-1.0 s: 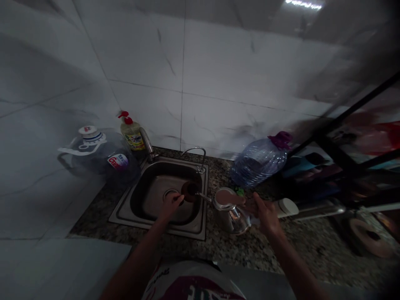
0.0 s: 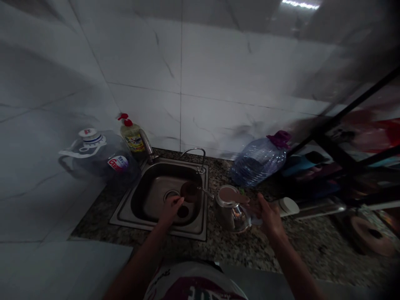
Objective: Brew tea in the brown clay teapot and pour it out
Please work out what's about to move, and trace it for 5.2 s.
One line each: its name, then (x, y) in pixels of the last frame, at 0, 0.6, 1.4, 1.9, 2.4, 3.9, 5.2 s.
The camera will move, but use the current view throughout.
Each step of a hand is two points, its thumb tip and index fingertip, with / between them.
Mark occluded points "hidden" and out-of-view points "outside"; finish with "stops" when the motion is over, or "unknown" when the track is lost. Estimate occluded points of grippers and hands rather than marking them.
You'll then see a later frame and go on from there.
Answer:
steel gooseneck kettle: (231, 209) (231, 210) (232, 213) (231, 208) (226, 211) hidden (260, 236)

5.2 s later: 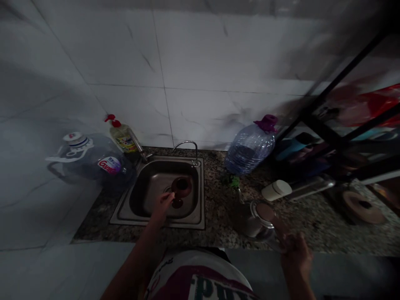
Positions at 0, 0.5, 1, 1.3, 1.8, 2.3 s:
brown clay teapot lid: (177, 203) (176, 200) (176, 201) (179, 200) (179, 200) (188, 205)
right hand: (281, 236)/(287, 238) (280, 241)/(288, 242) (306, 242)/(303, 239) (201, 217)/(198, 214) (177, 202)/(179, 198) (192, 206)/(190, 203)

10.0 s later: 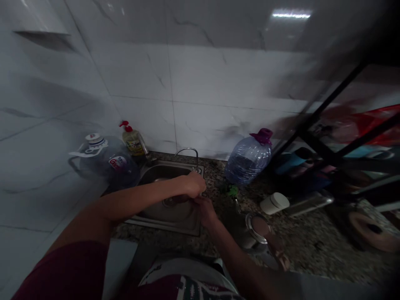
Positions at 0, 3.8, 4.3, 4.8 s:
right hand: (193, 200)/(192, 198) (210, 186)/(198, 194) (210, 184)/(196, 193) (187, 193)/(186, 196)

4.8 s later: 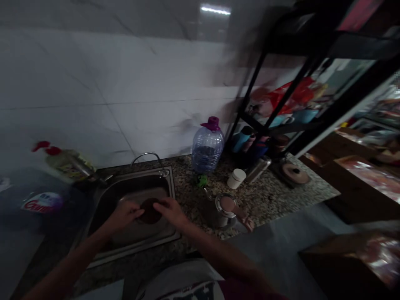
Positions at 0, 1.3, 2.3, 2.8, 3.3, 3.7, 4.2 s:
steel gooseneck kettle: (221, 212) (270, 212) (315, 231) (303, 228) (292, 222) (295, 220) (299, 221)
brown clay teapot: (149, 212) (216, 217) (234, 208) (245, 207) (241, 207) stops
brown clay teapot lid: (150, 207) (215, 213) (232, 204) hidden hidden hidden hidden
right hand: (154, 203)/(155, 206) (324, 214)/(310, 225) (384, 245)/(358, 249) (353, 238)/(346, 240) (328, 208)/(332, 227) (327, 202)/(334, 222) (335, 203)/(340, 222)

